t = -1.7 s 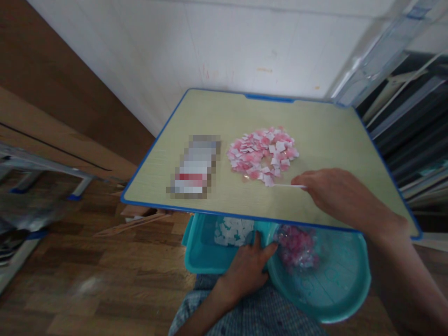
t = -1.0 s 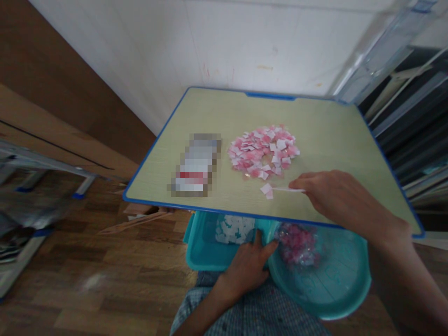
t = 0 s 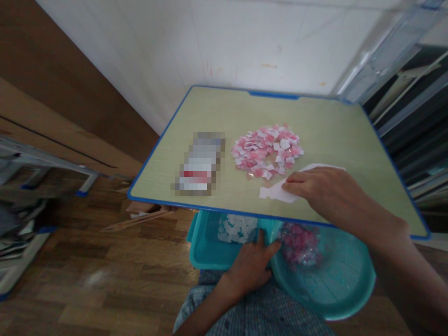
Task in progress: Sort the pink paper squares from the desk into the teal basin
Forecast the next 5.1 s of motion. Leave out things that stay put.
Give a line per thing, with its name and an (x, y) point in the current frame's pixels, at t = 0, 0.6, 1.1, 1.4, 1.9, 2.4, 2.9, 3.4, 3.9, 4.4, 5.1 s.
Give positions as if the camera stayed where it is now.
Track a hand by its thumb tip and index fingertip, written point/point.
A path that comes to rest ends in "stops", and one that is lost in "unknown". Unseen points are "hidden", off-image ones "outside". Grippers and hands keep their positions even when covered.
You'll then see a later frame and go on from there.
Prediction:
white paper card: (300, 180) (294, 176) (290, 186) (288, 193) (289, 188) (285, 191) (293, 178) (311, 189) (304, 195) (302, 196) (277, 206)
white paper square: (264, 192) (260, 188) (256, 198) (253, 204) (247, 204) hidden hidden hidden hidden hidden hidden
white paper square: hidden (273, 194) (273, 194) (273, 194) (273, 194) (273, 194) (273, 194) (273, 194) (269, 196) (267, 203) (249, 212)

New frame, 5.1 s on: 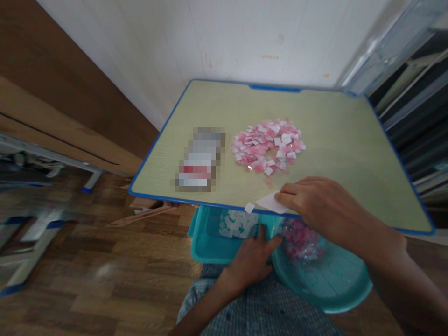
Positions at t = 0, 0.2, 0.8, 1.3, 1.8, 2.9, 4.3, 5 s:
white paper card: (277, 202) (268, 210) (282, 178) (302, 184) (292, 182) (304, 182) (308, 185) (280, 189)
right hand: (288, 206)/(284, 212) (282, 215)/(279, 219) (285, 188)/(276, 188) (311, 190)/(294, 191) (294, 190)/(281, 189) (305, 193)/(290, 192) (309, 197)/(295, 199) (275, 204)/(268, 204)

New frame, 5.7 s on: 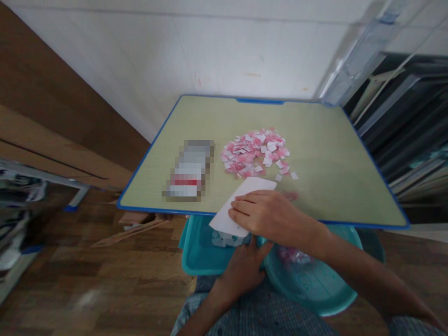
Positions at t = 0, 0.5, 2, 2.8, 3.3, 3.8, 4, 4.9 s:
white paper card: (242, 205) (270, 208) (305, 194) (313, 166) (313, 195) (316, 212) (315, 217) (318, 221)
pink paper square: (292, 196) (292, 196) (292, 196) (292, 196) (292, 196) (312, 212) (313, 214) (317, 224)
right hand: (241, 219)/(233, 215) (268, 219)/(259, 218) (308, 201)/(297, 210) (333, 165)/(318, 167) (334, 203)/(314, 202) (327, 219)/(322, 225) (328, 225)/(326, 233) (334, 221)/(312, 212)

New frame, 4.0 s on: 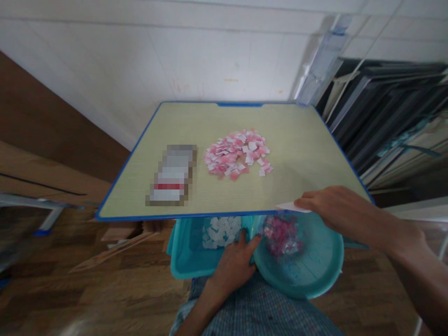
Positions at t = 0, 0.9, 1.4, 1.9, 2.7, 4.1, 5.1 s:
white paper card: (294, 207) (297, 210) (302, 191) (296, 193) (277, 174) (300, 184) (305, 173)
pink paper square: (290, 204) (296, 213) hidden hidden hidden hidden hidden
white paper square: (262, 173) (262, 173) (262, 173) (262, 173) (262, 175) (281, 189) (287, 178)
right hand: (305, 213)/(304, 220) (310, 208)/(291, 203) (304, 188)/(297, 179) (309, 192)/(299, 193) (292, 173)/(282, 173) (316, 187)/(305, 186) (322, 174)/(314, 175)

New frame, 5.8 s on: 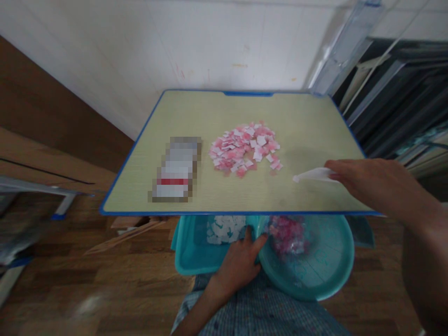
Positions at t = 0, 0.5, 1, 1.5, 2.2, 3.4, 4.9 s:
white paper card: (318, 175) (304, 171) (295, 180) (268, 185) (287, 187) hidden (311, 155)
white paper square: (295, 178) (286, 174) (277, 182) (252, 194) (256, 196) stops
right hand: (337, 175)/(328, 176) (322, 173)/(308, 175) (315, 179)/(302, 182) (285, 183)/(276, 186) (307, 182)/(294, 188) unknown

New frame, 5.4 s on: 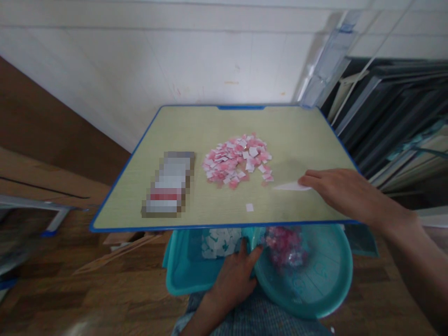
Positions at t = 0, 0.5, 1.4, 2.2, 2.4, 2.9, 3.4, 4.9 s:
white paper card: (293, 187) (291, 195) (301, 191) (304, 198) (302, 177) (289, 178) (298, 192) hidden
pink paper square: (266, 184) (269, 195) (273, 198) (277, 204) (286, 210) (286, 210) hidden hidden
right hand: (313, 186)/(301, 190) (312, 191)/(298, 201) (319, 187)/(304, 193) (318, 192)/(308, 199) (311, 170)/(301, 174) (290, 172)/(274, 170) (297, 186)/(283, 191) unknown

